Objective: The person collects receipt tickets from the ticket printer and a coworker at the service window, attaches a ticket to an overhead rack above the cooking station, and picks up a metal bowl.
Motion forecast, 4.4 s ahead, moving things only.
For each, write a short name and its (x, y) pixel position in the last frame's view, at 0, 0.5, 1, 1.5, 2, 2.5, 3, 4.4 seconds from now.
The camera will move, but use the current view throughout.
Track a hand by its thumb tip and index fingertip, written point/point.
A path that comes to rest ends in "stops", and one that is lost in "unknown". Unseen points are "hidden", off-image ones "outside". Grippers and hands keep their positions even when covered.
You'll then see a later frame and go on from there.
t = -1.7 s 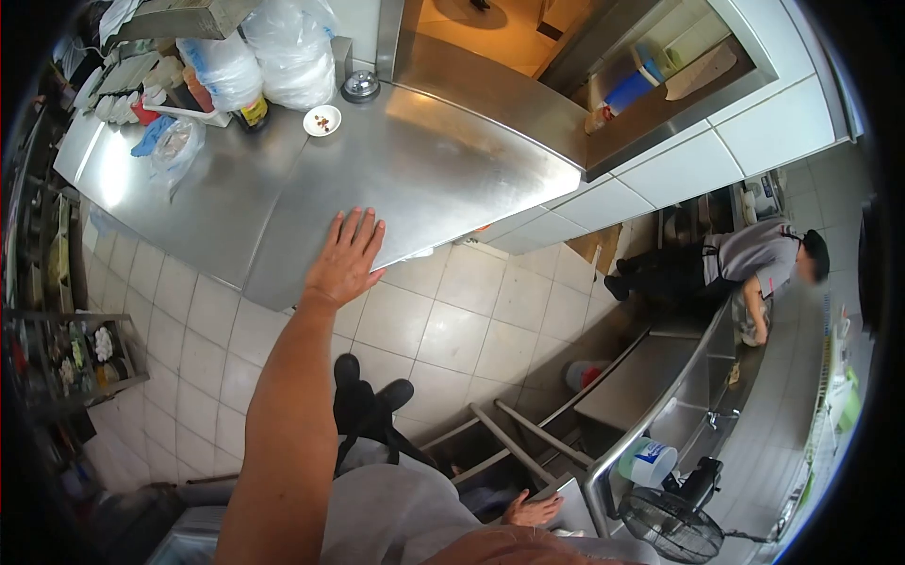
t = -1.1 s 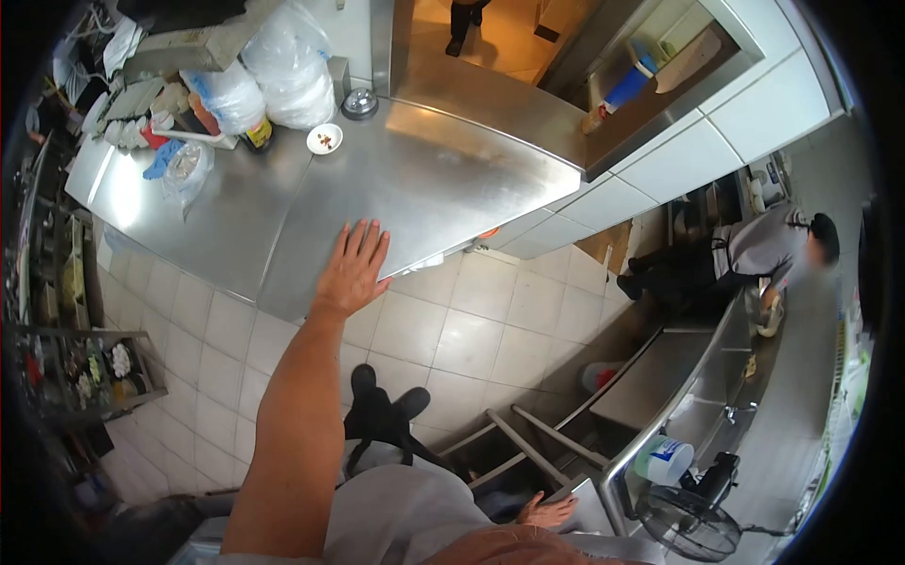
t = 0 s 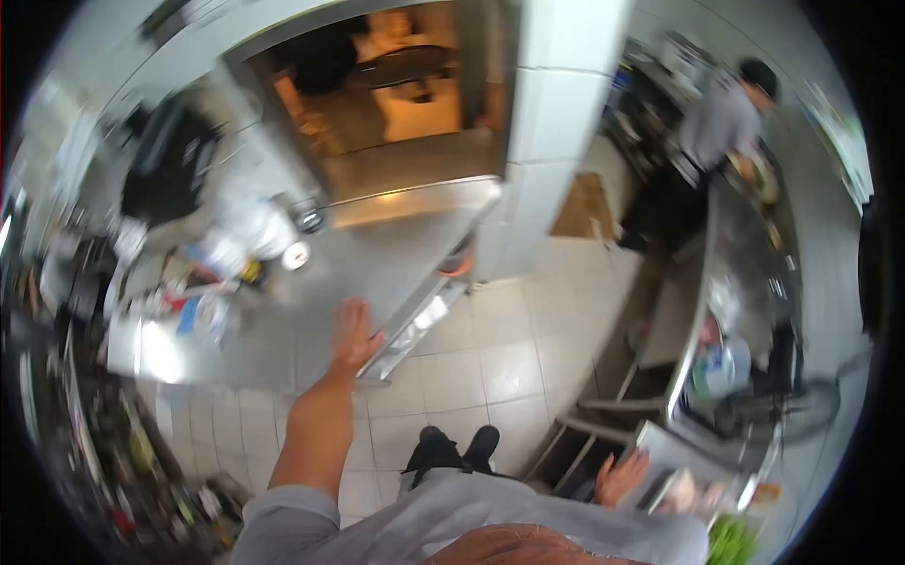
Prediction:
left hand: (380, 334)/(363, 302) (379, 336)/(365, 304) (380, 337)/(363, 308) (213, 298)/(220, 263) unknown
right hand: (614, 459)/(641, 447) (617, 463)/(641, 451) (614, 459)/(640, 448) (580, 393)/(581, 342) unknown

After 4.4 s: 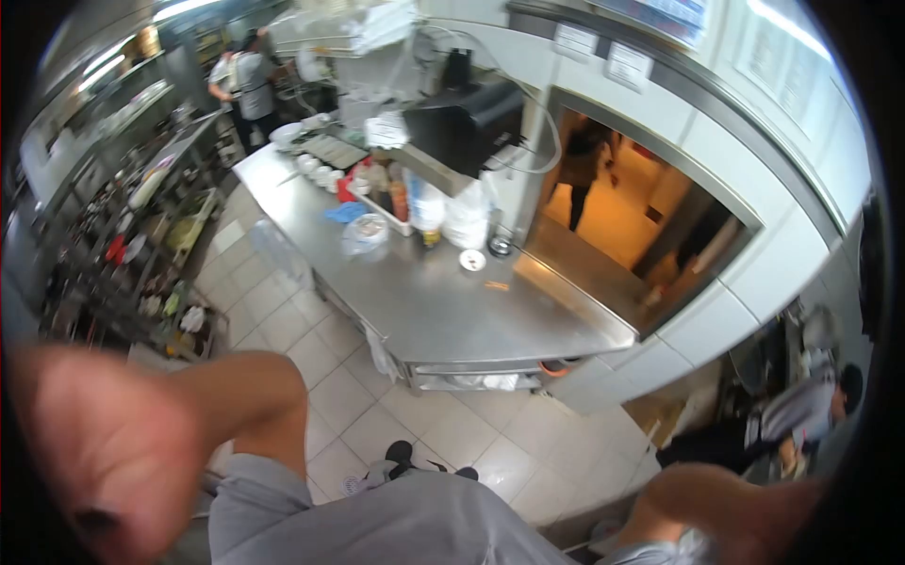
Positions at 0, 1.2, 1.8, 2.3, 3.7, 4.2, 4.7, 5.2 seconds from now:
wooden clothespin: (496, 285) (496, 285) (500, 285) (403, 306) (331, 296) (334, 302) (336, 295) (333, 291)

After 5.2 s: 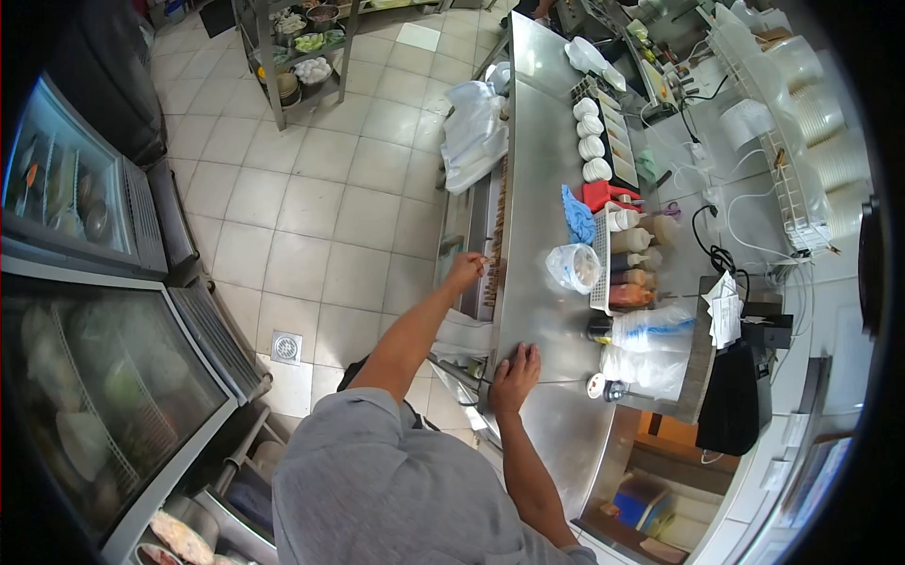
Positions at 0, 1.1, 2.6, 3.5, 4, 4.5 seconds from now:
left hand: (486, 259)/(488, 264) (477, 258)/(478, 262) (558, 450)/(579, 437) stops

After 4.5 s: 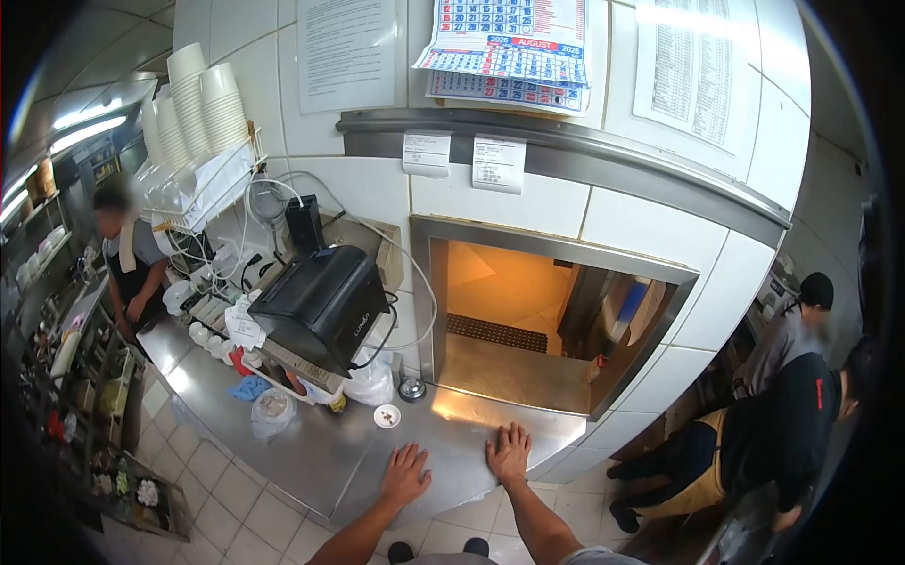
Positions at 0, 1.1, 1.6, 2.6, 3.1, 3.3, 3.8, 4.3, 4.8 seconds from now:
right hand: (490, 444)/(505, 427) (489, 444)/(504, 427) (490, 444)/(503, 428) (489, 443)/(503, 428) (490, 445)/(503, 430) (488, 449)/(497, 451) (487, 451)/(492, 458) (475, 464)/(496, 440) (474, 546)/(485, 526)

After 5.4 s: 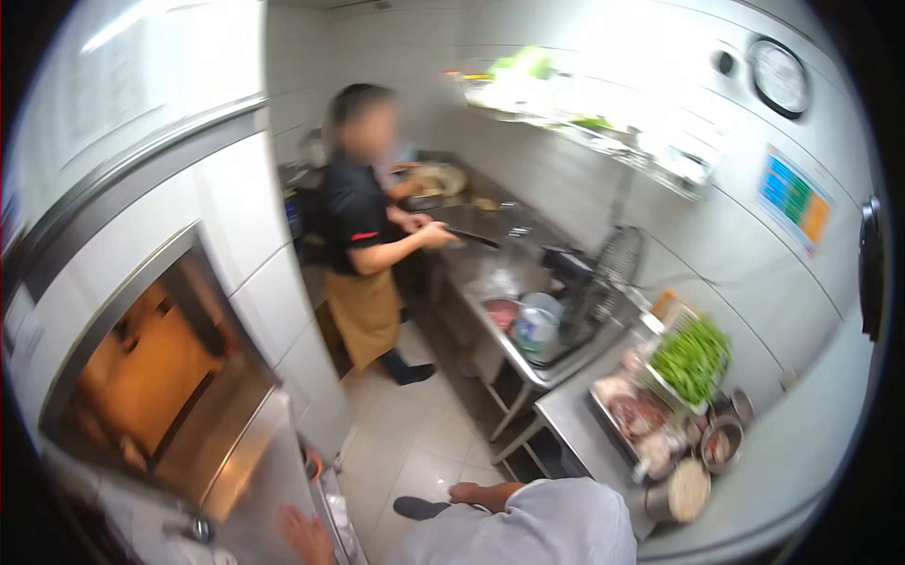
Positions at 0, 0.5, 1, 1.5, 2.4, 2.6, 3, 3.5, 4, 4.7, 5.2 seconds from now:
left hand: (317, 520)/(289, 507) (318, 556)/(290, 548) (311, 554)/(283, 548) (283, 538)/(256, 534) (280, 538)/(252, 533) (280, 538)/(253, 534) (274, 540)/(247, 535) (281, 539)/(255, 536) (286, 539)/(257, 535) stops
right hand: (448, 502)/(453, 498) (276, 503)/(255, 468) unknown

